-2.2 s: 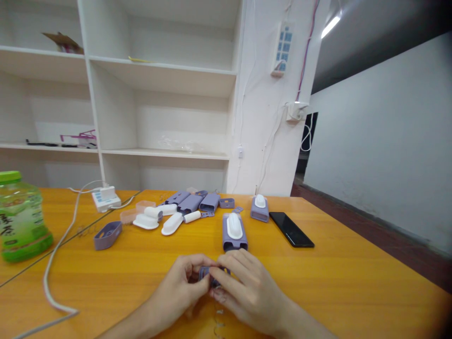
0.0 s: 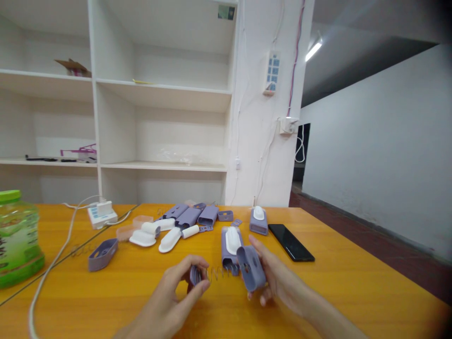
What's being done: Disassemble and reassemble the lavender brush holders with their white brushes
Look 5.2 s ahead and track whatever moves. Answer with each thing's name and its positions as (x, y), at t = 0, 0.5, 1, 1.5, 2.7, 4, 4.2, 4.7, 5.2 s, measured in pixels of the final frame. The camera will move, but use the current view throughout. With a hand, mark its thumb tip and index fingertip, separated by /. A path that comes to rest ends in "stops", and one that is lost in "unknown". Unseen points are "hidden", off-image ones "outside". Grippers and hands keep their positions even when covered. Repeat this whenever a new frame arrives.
small lavender slotted plate: (195, 276) (199, 278) (200, 295) (197, 301) (194, 288) (190, 281) (191, 282) (185, 281) (178, 294)
lavender holder base cap: (251, 268) (255, 260) (252, 258) (250, 268) (250, 273) (252, 281) stops
metal coil spring: (220, 273) (219, 271) (223, 281) (224, 285) (222, 286) (199, 288) (201, 289) (200, 287) (194, 291)
left hand: (208, 280)/(207, 271) (208, 268)/(205, 261) (207, 268)/(214, 278) (206, 270)/(214, 290) (211, 275)/(212, 274) (187, 279)/(190, 258) (190, 291)/(195, 257) (191, 304)/(195, 261) (187, 284)/(190, 264)
right hand: (250, 241)/(238, 263) (247, 251)/(242, 251) (245, 275)/(241, 243) (247, 300)/(240, 256) (239, 280)/(238, 252) (191, 303)/(195, 289) (196, 307)/(201, 296) (194, 305)/(200, 295) (194, 304)/(195, 299)

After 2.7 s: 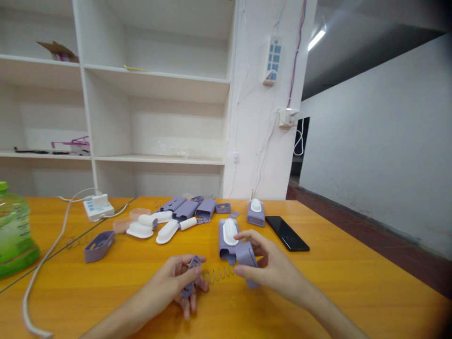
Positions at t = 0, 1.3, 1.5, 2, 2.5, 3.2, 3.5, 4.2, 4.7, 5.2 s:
small lavender slotted plate: (191, 277) (187, 271) (188, 271) (182, 270) (175, 283) (197, 287) (198, 274) (203, 269) (200, 257) (196, 255)
metal coil spring: (219, 275) (196, 278) (198, 278) (197, 276) (191, 280) (198, 267) (202, 258) (210, 254) (212, 252) (208, 258)
left hand: (208, 265)/(209, 264) (184, 269)/(188, 249) (187, 280)/(193, 248) (188, 292)/(192, 251) (184, 273)/(187, 254) (196, 279)/(194, 246) (197, 256)/(196, 248) (199, 257)/(207, 254) (204, 256)/(203, 241) (199, 254)/(202, 243)
right hand: (236, 269)/(234, 243) (188, 291)/(192, 278) (193, 295)/(198, 285) (191, 293)/(196, 284) (191, 292)/(192, 288) (195, 276)/(197, 274) (198, 263)/(198, 258) (201, 258)/(202, 248) (202, 250)/(201, 244) (194, 261)/(195, 259)

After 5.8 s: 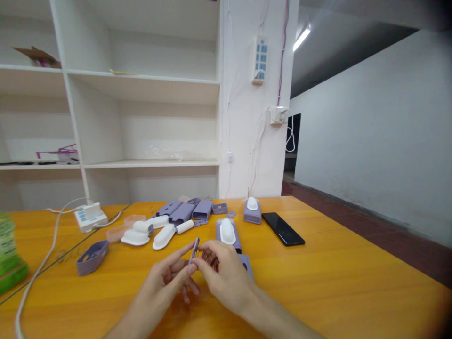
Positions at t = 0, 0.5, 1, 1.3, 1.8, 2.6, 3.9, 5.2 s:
small lavender slotted plate: (194, 253) (191, 257) (192, 263) (191, 264) (184, 261) (175, 240) (189, 246) (186, 250)
lavender holder base cap: (246, 266) (246, 266) (246, 266) (246, 266) (226, 269) (204, 272) (217, 311) (217, 311)
metal coil spring: hidden hidden hidden hidden (197, 269) (189, 256) (199, 272) hidden
left hand: (196, 263)/(197, 239) (195, 264)/(186, 229) (199, 272)/(197, 242) (196, 273)/(196, 244) (189, 266)/(191, 242) (175, 248)/(182, 239) (188, 250)/(194, 244) (190, 252)/(195, 242)
right hand: (195, 260)/(194, 256) (193, 259)/(192, 261) (193, 259)/(193, 268) (191, 262)/(194, 272) (197, 260)/(195, 264) (207, 278)/(196, 253) (192, 254)/(193, 257) (194, 254)/(192, 254)

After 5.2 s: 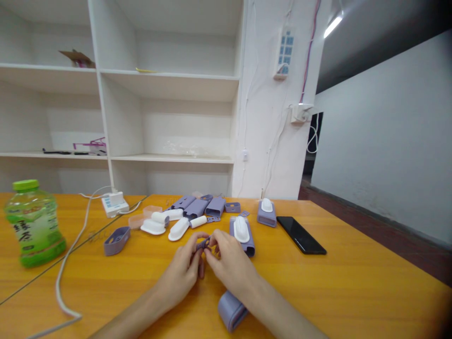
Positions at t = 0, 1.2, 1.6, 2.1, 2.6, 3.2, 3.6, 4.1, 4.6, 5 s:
right hand: (210, 249)/(208, 249) (211, 249)/(207, 251) (215, 250)/(209, 252) (220, 252)/(213, 255) (215, 252)/(209, 254) (218, 251)/(212, 253) (214, 247)/(210, 249) (209, 250)/(209, 241) stops

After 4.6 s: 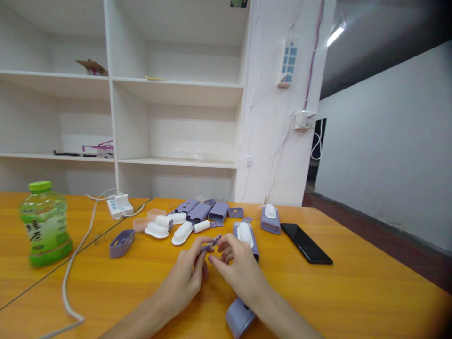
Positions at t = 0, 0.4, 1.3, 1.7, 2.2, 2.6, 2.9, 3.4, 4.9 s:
small lavender slotted plate: (210, 245) (213, 245) (211, 251) (208, 255) (207, 253) (209, 255) (209, 255) (208, 257) (204, 259)
left hand: (209, 253)/(216, 244) (210, 253)/(218, 244) (212, 256)/(222, 251) (209, 264)/(217, 260) (208, 260)/(210, 266) (211, 260)/(213, 267) (211, 262)/(213, 268) (205, 264)/(205, 271) (205, 265)/(205, 269)
right hand: (212, 256)/(215, 251) (213, 256)/(209, 258) (215, 258)/(213, 263) (214, 264)/(213, 268) (215, 263)/(214, 268) (216, 261)/(216, 265) (216, 261)/(215, 264) (215, 263)/(214, 269) (211, 267)/(212, 278)

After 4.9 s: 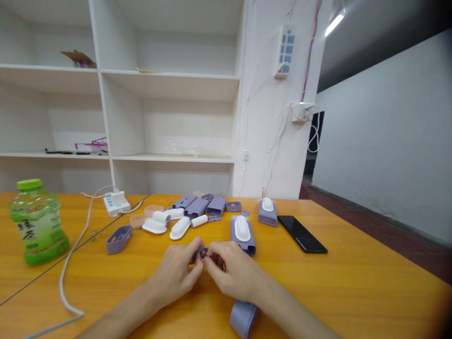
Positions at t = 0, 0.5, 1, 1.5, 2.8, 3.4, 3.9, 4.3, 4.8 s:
small lavender slotted plate: (201, 252) (202, 250) (207, 245) (208, 242) (241, 268) (243, 254) (251, 250) (248, 246) hidden
lavender holder base cap: (244, 317) (244, 317) (244, 317) (244, 317) hidden (245, 307) (260, 301) (249, 299) (258, 264)
metal coil spring: hidden hidden hidden (217, 266) (234, 296) (242, 276) (254, 269) (247, 268) (248, 252)
left hand: (202, 257)/(202, 261) (202, 257)/(204, 260) (209, 250)/(217, 250) (207, 246)/(215, 242) (231, 257)/(237, 257) (230, 249)/(236, 237) (234, 252)/(251, 228) (231, 255)/(250, 228) (237, 224)/(243, 213)
right hand: (207, 260)/(209, 270) (207, 260)/(209, 269) (212, 253)/(212, 259) (219, 234)/(220, 248) (231, 318)/(240, 325) (246, 298)/(248, 304) (259, 312)/(261, 301) (250, 311)/(248, 292) (268, 267)/(258, 259)

